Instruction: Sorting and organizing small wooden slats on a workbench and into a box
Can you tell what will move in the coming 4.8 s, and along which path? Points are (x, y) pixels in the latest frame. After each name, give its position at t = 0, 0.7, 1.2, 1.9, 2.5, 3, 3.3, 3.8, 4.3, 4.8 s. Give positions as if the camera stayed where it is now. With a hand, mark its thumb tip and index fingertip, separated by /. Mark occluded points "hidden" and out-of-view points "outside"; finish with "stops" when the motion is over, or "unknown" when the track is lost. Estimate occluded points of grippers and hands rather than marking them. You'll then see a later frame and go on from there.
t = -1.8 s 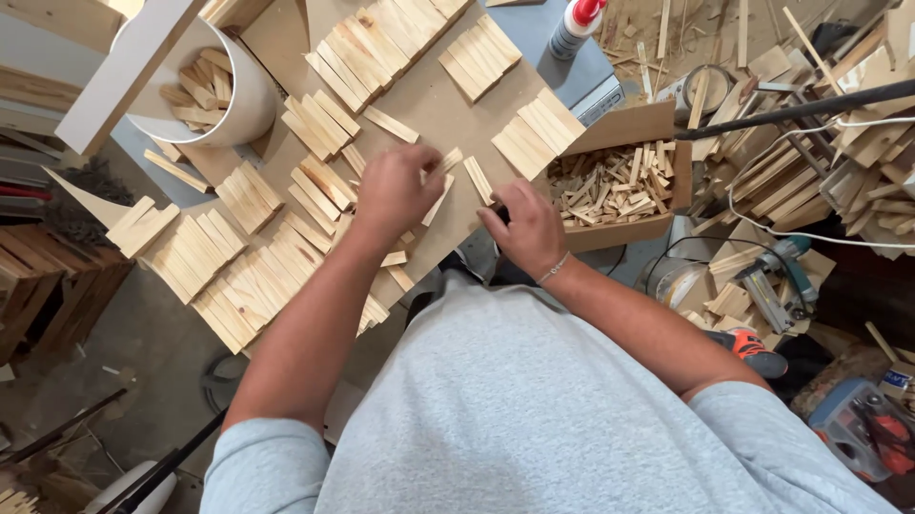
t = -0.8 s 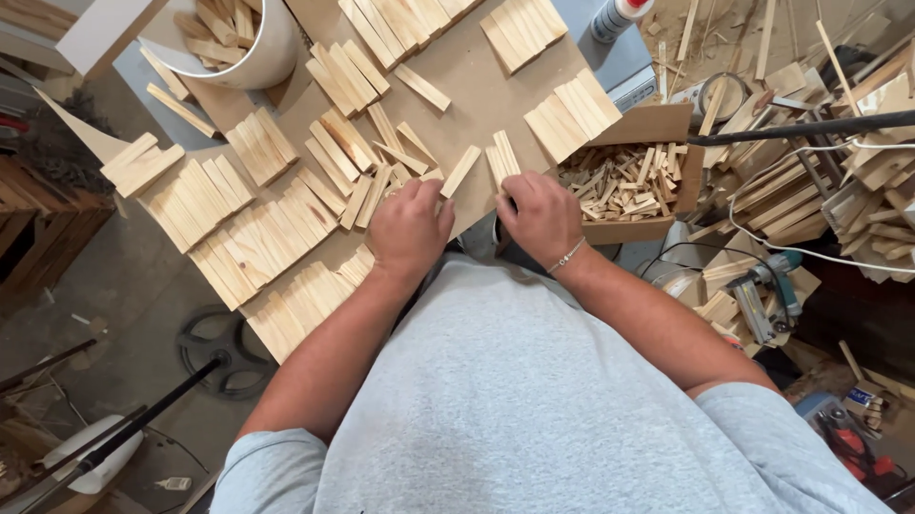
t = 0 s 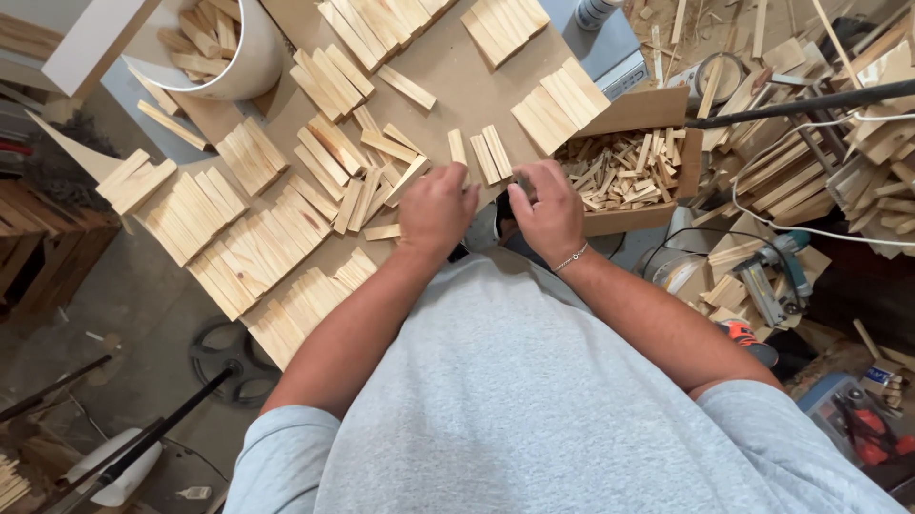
short pale wooden slat: (485, 158) (475, 152) (460, 144) stops
narrow pale wooden slat: (497, 151) (488, 146) (472, 135) stops
flat pale wooden slat: (457, 151) (470, 170) (477, 179) (534, 135) (525, 136) stops
long pale wooden slat: (406, 180) (406, 180) (406, 180) (406, 180) (406, 180) (406, 180) (394, 198) (386, 193) (425, 153) (443, 135)
left hand: (478, 190)/(463, 180) (478, 204)/(470, 206) (479, 211)/(486, 206) (521, 190)/(523, 164) (524, 188)/(524, 159) (415, 242)/(406, 243) (355, 228)/(324, 213) (353, 226)/(337, 213) (381, 159)/(398, 167) (405, 139)/(418, 170)
right hand: (510, 186)/(515, 170) (489, 179)/(494, 168) (483, 216)/(490, 205) (544, 174)/(554, 177) (540, 172)/(545, 170) (454, 206)/(453, 194) (381, 182)/(370, 166) (414, 200)/(430, 191) (454, 191)/(451, 147) (474, 123)/(467, 111)

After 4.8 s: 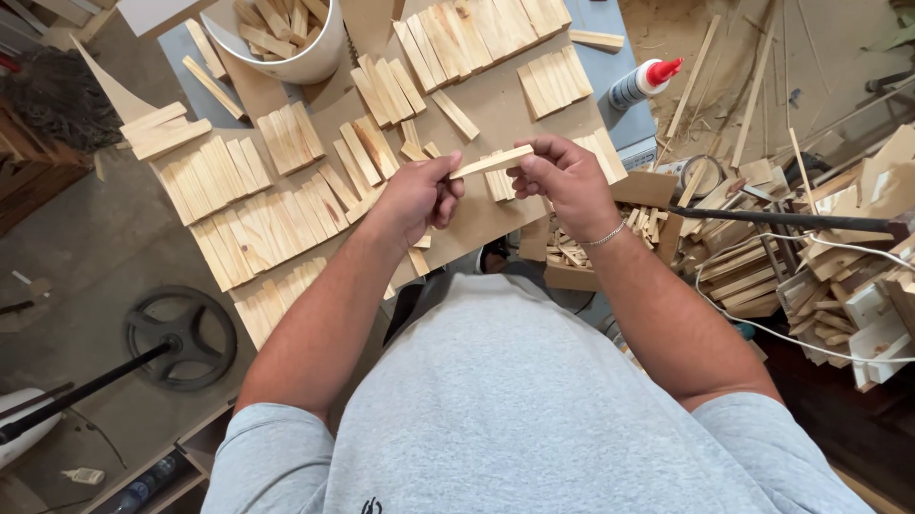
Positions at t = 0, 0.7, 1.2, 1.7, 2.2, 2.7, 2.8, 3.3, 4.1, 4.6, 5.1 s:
long pale wooden slat: (490, 161) (496, 107) (464, 118) stops
small pine slat: hidden hidden hidden hidden (411, 141) (410, 143) (409, 144) (405, 147) (536, 203) (540, 188) (540, 192)
left hand: (457, 156)/(460, 187) (467, 136)/(465, 117) (471, 151)/(460, 142) (429, 135)/(430, 131) (286, 201)/(292, 201) (376, 218)/(359, 201) (381, 216)/(365, 201) (376, 214)/(364, 208) (480, 204)/(479, 194) (526, 223)/(534, 196) (524, 224)/(532, 199)
right hand: (523, 158)/(518, 146) (511, 125)/(524, 125) (485, 120)/(482, 120) (505, 109)/(489, 111) (521, 107)/(508, 103) (391, 177)/(400, 159) (383, 177)/(392, 156) (379, 181)/(391, 168) (541, 229)/(553, 226) (548, 235)/(562, 232) (544, 230)/(550, 225)

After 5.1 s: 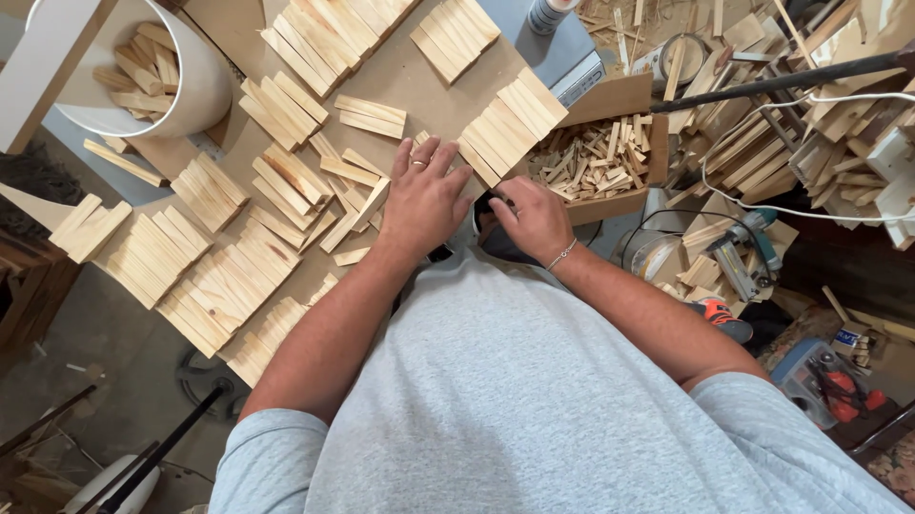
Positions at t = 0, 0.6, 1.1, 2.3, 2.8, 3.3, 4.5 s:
small pine slat: (370, 203) (370, 203) (371, 209) (469, 187) (466, 174) (468, 167) (464, 173)
left hand: (468, 203)/(467, 175) (350, 167)/(349, 169) (283, 238)/(287, 249) (444, 189)/(437, 182) (462, 185)/(449, 186) (469, 178)/(453, 176) (337, 241)/(331, 237)
right hand: (492, 202)/(497, 194) (486, 205)/(490, 204) (374, 203)/(360, 193) (486, 207)/(494, 192) (485, 202)/(483, 203) (490, 200)/(489, 200) (369, 221)/(366, 202)

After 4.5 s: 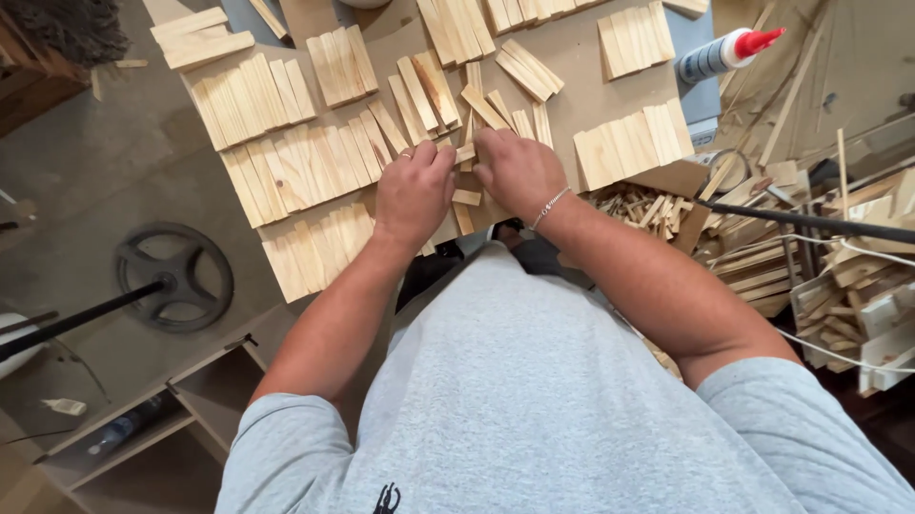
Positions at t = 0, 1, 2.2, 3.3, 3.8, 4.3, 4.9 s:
small pine slat: (463, 154) (558, 192) (573, 165) stops
small pine slat: (442, 147) (515, 222) (558, 218) (560, 185) (569, 176) stops
left hand: (450, 168)/(449, 161) (536, 215)/(527, 216) (557, 223)/(557, 212) (548, 162)/(575, 140) (544, 192)/(543, 178) (555, 203)/(552, 193) (557, 194)/(566, 185)
right hand: (479, 166)/(484, 147) (569, 207)/(561, 211) (583, 203)/(578, 199) (557, 212)/(571, 210) (569, 212)/(580, 215) (572, 208)/(577, 204) (568, 206)/(577, 203)

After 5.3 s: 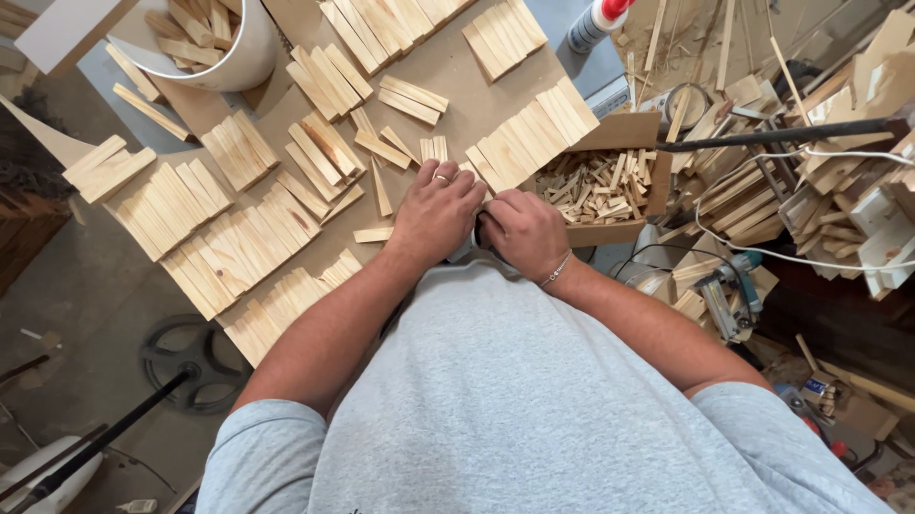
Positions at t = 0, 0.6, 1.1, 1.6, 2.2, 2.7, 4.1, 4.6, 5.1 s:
small pine slat: (476, 176) (476, 180) (466, 70) (474, 58) stops
short pine slat: (373, 234) (373, 234) (373, 234) (373, 234) (373, 234) (368, 238) (409, 240) (478, 186) (483, 175)
left hand: (473, 201)/(478, 194) (498, 202)/(496, 198) (482, 97)/(477, 97) (494, 82)/(480, 84) (338, 114)/(330, 123) (332, 241)/(329, 249) (423, 237)/(415, 230) (459, 181)/(464, 170) (472, 193)/(473, 174)
right hand: (484, 212)/(490, 213) (526, 172)/(527, 169) (561, 126)/(560, 122) (574, 100)/(572, 97) (496, 170)/(494, 165) (397, 249)/(404, 242) (530, 169)/(545, 152) (501, 220)/(509, 211) (494, 219)/(502, 213)

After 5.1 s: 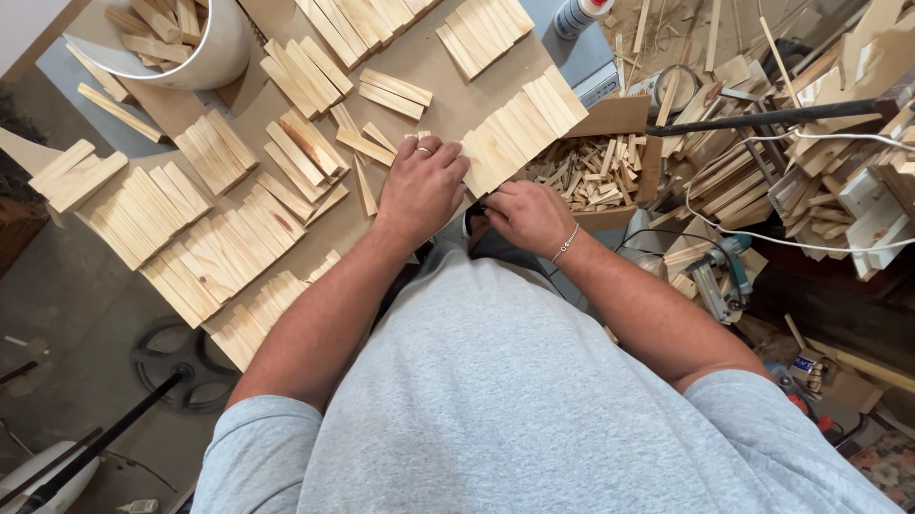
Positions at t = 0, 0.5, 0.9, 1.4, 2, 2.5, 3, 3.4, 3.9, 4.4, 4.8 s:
short pine slat: (472, 170) (471, 170) (458, 170) (458, 170) (458, 170) (457, 174) (446, 173) (441, 65) stops
thin tapered wooden slat: (365, 186) (365, 186) (365, 186) (365, 186) (376, 212) (395, 199) (393, 211) (387, 218) (381, 223) (408, 214) (449, 189)
left hand: (461, 188)/(462, 168) (466, 192)/(459, 180) (426, 170)/(417, 158) (367, 205)/(354, 204) (387, 231)/(368, 235) (405, 223)/(382, 225) (404, 233)/(381, 236) (391, 239)/(378, 248) (386, 244)/(372, 253) (410, 240)/(395, 242) (463, 220)/(450, 219)
right hand: (485, 214)/(492, 207) (486, 211)/(493, 206) (492, 213)/(498, 212) (431, 215)/(431, 204) (467, 221)/(468, 207) (459, 210)/(467, 207) (466, 198)/(468, 193) (452, 85)/(464, 95) (464, 88)/(453, 67) (454, 177)/(454, 174) (477, 232)/(462, 239)

